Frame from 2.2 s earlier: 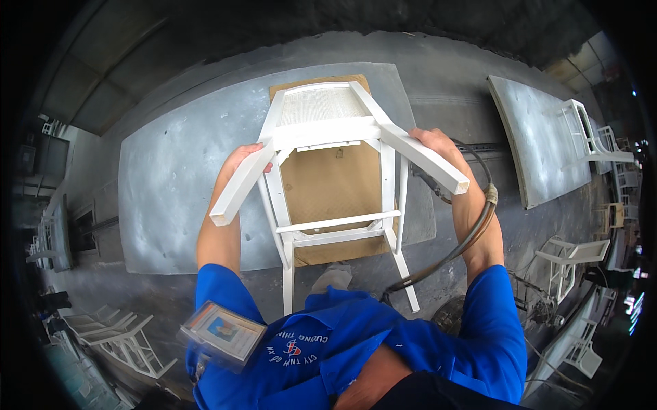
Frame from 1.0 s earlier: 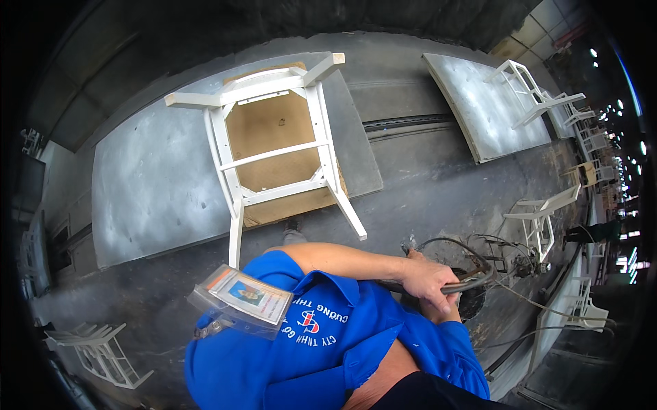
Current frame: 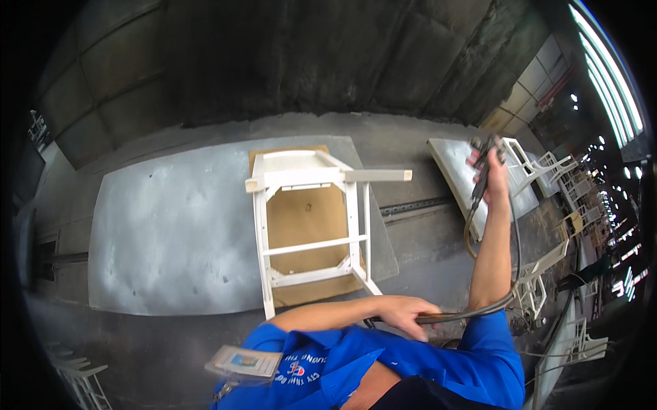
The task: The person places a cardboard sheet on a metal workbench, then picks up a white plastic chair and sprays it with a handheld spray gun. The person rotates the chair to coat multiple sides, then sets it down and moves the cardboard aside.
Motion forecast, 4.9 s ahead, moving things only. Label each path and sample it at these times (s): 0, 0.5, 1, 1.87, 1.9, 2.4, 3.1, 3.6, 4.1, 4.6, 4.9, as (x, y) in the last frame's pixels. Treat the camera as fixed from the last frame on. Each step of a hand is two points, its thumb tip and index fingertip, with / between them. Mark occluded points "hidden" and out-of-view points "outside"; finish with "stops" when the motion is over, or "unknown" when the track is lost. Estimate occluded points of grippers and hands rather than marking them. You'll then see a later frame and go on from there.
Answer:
metal spray gun with hoses: (486, 162) (460, 38) (386, 28) (311, 144) (310, 145) (282, 144) (299, 143) (292, 140) (370, 212) (386, 225) (382, 222)
left hand: (418, 341)/(422, 329) (380, 299)/(377, 294) (350, 301)/(348, 292) (324, 304)/(318, 297) (323, 303)/(318, 296) (316, 301)/(311, 294) (302, 313)/(298, 306) (309, 333)/(308, 324) (344, 355)/(347, 351) (354, 368)/(354, 365) (335, 368)/(336, 363)
right hand: (490, 150)/(485, 144) (466, 23)/(460, 18) (376, 17)/(382, 13) (300, 146)/(305, 136) (299, 146)/(304, 137) (272, 144)/(276, 136) (289, 145)/(296, 136) (281, 143)/(286, 129) (356, 215)/(360, 193) (375, 231)/(378, 207) (371, 226)/(379, 202)

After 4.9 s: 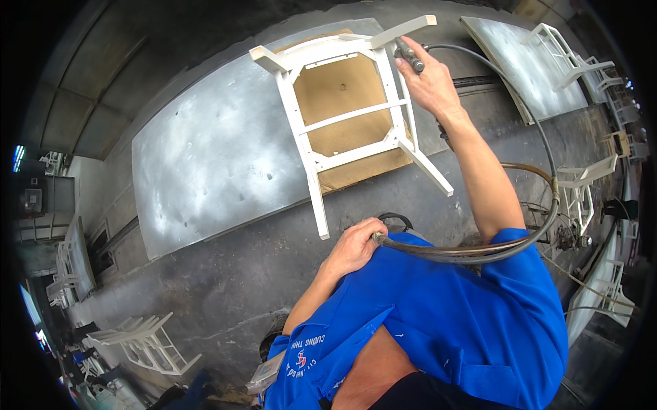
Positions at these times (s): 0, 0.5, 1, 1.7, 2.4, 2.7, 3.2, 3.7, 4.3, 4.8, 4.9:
metal spray gun with hoses: (409, 57) (369, 63) (492, 95) (468, 99) (468, 107) (475, 79) (469, 112) (472, 124) (503, 112) (501, 160) (498, 160)
left hand: (382, 240)/(383, 233) (377, 240)/(378, 231) (450, 226)/(457, 216) (513, 216)/(509, 204) (512, 209)/(509, 195) (507, 209)/(505, 196) (505, 214)/(504, 200) (501, 214)/(502, 200) (497, 221)/(501, 207) (492, 226)/(495, 215) (483, 228)/(488, 217)
right hand: (396, 61)/(401, 39) (359, 70)/(361, 50) (486, 95)/(480, 75) (466, 101)/(458, 86) (468, 111)/(459, 97) (473, 82)/(467, 65) (468, 115)/(461, 99) (470, 126)/(464, 111) (500, 118)/(494, 94) (499, 166)/(491, 145) (495, 166)/(487, 144)

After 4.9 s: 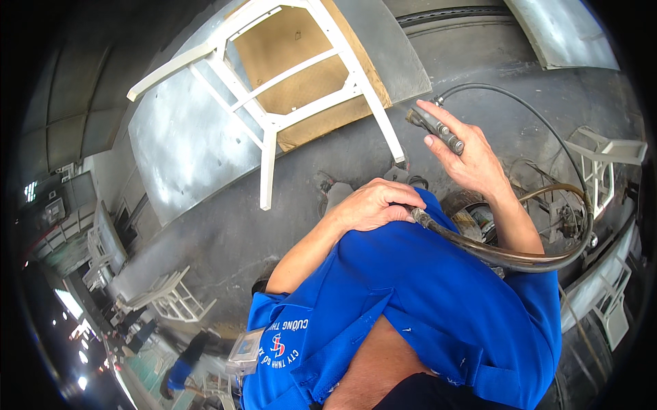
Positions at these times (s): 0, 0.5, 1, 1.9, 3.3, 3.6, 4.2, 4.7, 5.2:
metal spray gun with hoses: (436, 129) (358, 165) (260, 96) (256, 134) (261, 100) (257, 58) (249, 38) (317, 157) (318, 155)
left hand: (409, 221)/(422, 206) (305, 242)/(316, 234) (276, 242)/(285, 237) (267, 255)/(274, 250) (296, 242)/(303, 233) (293, 246)/(299, 235) (284, 251)/(288, 239) (289, 256)/(296, 243) (278, 255)/(284, 243)
right hand: (428, 140)/(419, 105) (351, 171)/(349, 137) (256, 111)/(246, 64) (245, 148)/(253, 103) (243, 119)/(243, 52) (247, 73)/(242, 35) (237, 57)/(237, 21) (311, 164)/(311, 138) (311, 161)/(315, 138)

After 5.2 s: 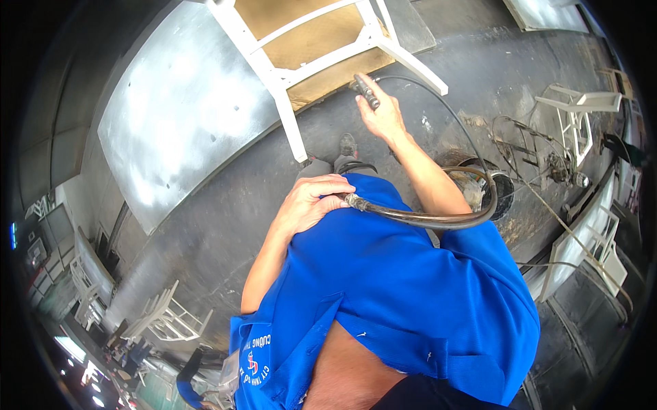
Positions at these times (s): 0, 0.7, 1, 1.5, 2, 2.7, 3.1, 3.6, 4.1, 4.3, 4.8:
metal spray gun with hoses: (365, 92) (372, 100) (348, 117) (410, 89) (254, 143) (178, 135) (181, 138) (241, 111) (189, 88) (167, 80) (192, 108)
left hand: (347, 204)/(353, 187) (338, 208)/(343, 190) (335, 209)/(340, 190) (317, 209)/(324, 192) (225, 214)/(233, 204) (194, 220)/(201, 214) (185, 219)/(189, 213) (178, 219)/(183, 209) (174, 220)/(176, 210) stops
right hand: (358, 99)/(360, 75) (367, 105)/(371, 81) (344, 125)/(344, 101) (397, 92)/(410, 68) (249, 155)/(249, 111) (176, 143)/(175, 100) (180, 144)/(175, 111) (235, 115)/(241, 93) (188, 93)/(183, 67) (169, 86)/(159, 61) (190, 113)/(188, 88)

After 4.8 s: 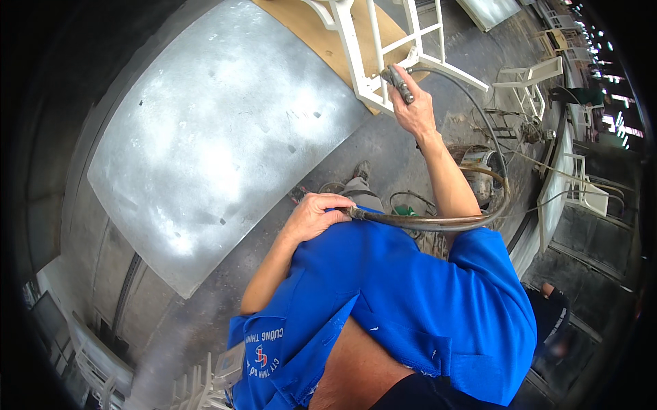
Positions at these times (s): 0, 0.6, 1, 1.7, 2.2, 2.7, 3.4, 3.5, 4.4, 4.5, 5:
metal spray gun with hoses: (398, 84) (397, 118) (397, 63) (431, 118) (486, 107) (478, 51) (492, 50) (495, 51) (503, 80) (499, 85) (514, 83)
left hand: (348, 220)/(352, 206) (345, 222)/(350, 208) (344, 224)/(348, 211) (359, 207)/(368, 197) (421, 174)/(425, 164) (429, 159)/(429, 152) (429, 162)/(428, 156) (431, 162)/(430, 156) (438, 165)/(442, 156) stops
right hand: (392, 89)/(394, 66) (390, 122)/(394, 101) (390, 70)/(395, 46) (424, 123)/(433, 100) (480, 107)/(488, 92) (475, 52)/(478, 37) (487, 48)/(492, 37) (492, 50)/(497, 40) (500, 80)/(503, 70) (495, 84)/(499, 75) (510, 83)/(514, 72)

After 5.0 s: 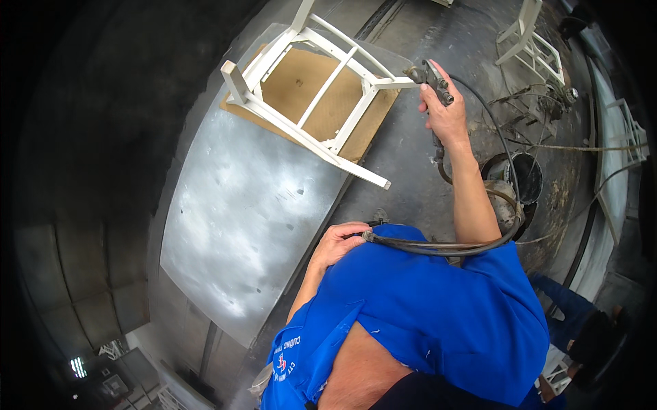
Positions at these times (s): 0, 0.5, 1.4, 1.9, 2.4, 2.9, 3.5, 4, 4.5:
metal spray gun with hoses: (433, 82) (409, 86) (312, 66) (355, 294) (382, 333) (426, 315) (457, 284) (451, 294) hidden
left hand: (365, 241)/(370, 229) (343, 251)/(351, 241) (307, 275)/(317, 266) (332, 241)/(338, 229) (411, 333)/(421, 329) (446, 320)/(453, 317) (461, 285)/(465, 278) (447, 297)/(455, 285) (340, 200)/(341, 201)
right hand: (423, 88)/(428, 66) (396, 92)/(403, 65) (301, 82)/(307, 51) (345, 295)/(350, 269) (366, 337)/(388, 325) (399, 366)/(394, 351) (440, 379)/(452, 376) (447, 362)/(456, 363) (426, 337)/(429, 341)

